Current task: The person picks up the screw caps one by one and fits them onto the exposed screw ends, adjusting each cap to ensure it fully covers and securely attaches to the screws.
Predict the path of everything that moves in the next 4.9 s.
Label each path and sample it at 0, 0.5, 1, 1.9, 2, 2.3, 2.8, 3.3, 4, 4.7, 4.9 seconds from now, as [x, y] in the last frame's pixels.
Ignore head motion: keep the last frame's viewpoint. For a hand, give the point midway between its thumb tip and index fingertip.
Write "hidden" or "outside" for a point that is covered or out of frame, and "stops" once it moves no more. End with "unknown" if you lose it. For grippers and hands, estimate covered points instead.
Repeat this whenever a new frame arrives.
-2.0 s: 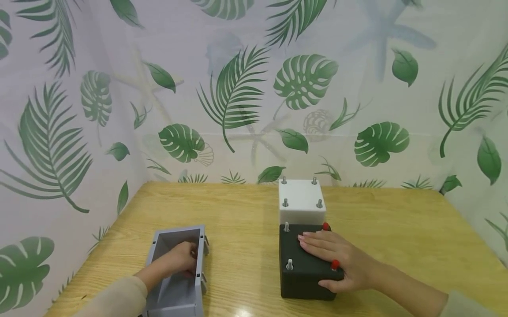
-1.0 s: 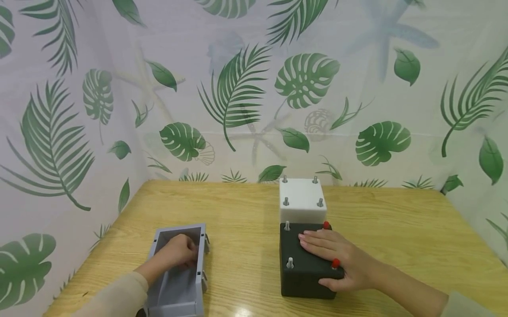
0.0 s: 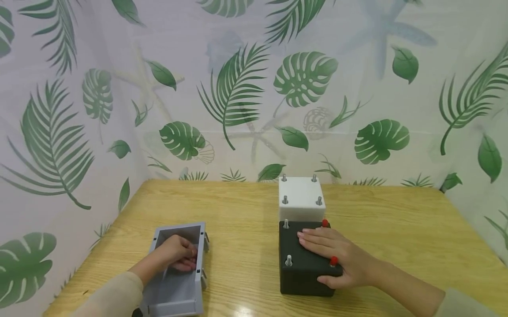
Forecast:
red screw cap: hidden hidden [195, 237] [209, 211] [212, 209] [221, 206] [241, 205] [263, 210] [286, 215] [288, 219] [288, 220]
left hand: [209, 247] [210, 240] [209, 229] [222, 204] [224, 203] [234, 201] [252, 200] [271, 204] [291, 211] [294, 213] [294, 214]

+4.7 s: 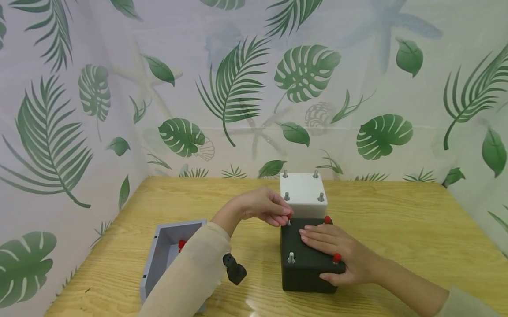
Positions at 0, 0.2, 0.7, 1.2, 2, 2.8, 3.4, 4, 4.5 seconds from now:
left hand: [295, 210] [296, 211] [295, 213] [291, 210] [275, 216] [246, 228] [218, 238] [207, 245] [212, 254]

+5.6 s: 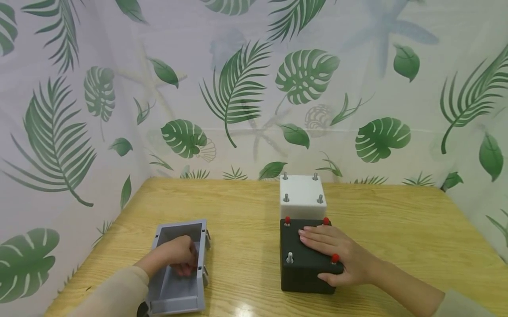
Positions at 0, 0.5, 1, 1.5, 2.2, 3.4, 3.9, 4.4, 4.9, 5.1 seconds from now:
red screw cap: hidden hidden hidden hidden hidden [204, 246] [221, 236] [239, 233] [261, 233] [269, 236]
left hand: [209, 255] [205, 254] [206, 260] [208, 256] [205, 266] [218, 238] [233, 229] [251, 225] [270, 226] [277, 227]

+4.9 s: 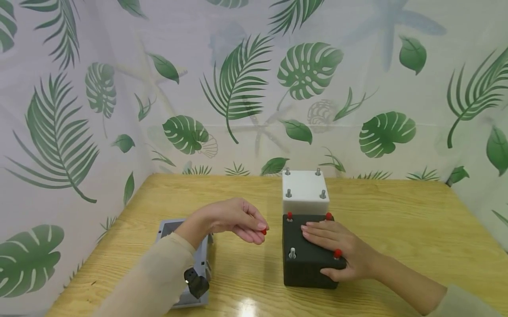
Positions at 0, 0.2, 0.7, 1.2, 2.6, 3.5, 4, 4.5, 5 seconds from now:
red screw cap: [264, 232] [271, 235] [287, 243] [293, 249] stops
left hand: [272, 225] [279, 226] [293, 235] [299, 239] [295, 241] [288, 224] stops

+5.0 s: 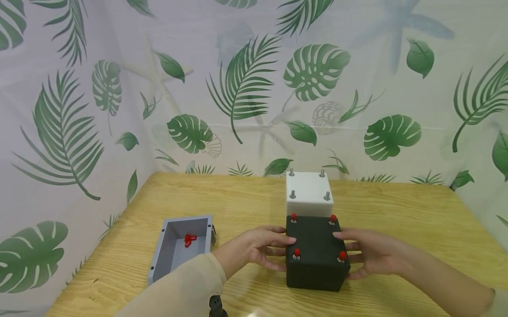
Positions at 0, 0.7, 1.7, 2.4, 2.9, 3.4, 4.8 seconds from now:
black block with screws: [317, 253] [326, 253] [355, 252] [373, 248] [385, 243] [396, 239] [402, 216]
red screw cap: [294, 217] [303, 217] [331, 217] [350, 211] [362, 208] [373, 204] [381, 184]
red screw cap: [297, 252] [307, 253] [339, 253] [360, 247] [374, 243] [386, 237] [392, 211]
left hand: [295, 228] [305, 228] [330, 228] [346, 224] [358, 222] [368, 221] [376, 200]
right hand: [335, 225] [341, 232] [369, 234] [388, 231] unknown

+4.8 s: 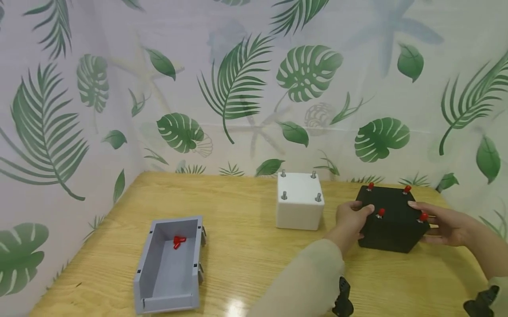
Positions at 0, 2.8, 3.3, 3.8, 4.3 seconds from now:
black block with screws: [391, 217] [384, 208] stops
red screw cap: [382, 212] [377, 202] stops
left hand: [366, 201] [352, 224] [340, 222] [326, 221] [306, 216]

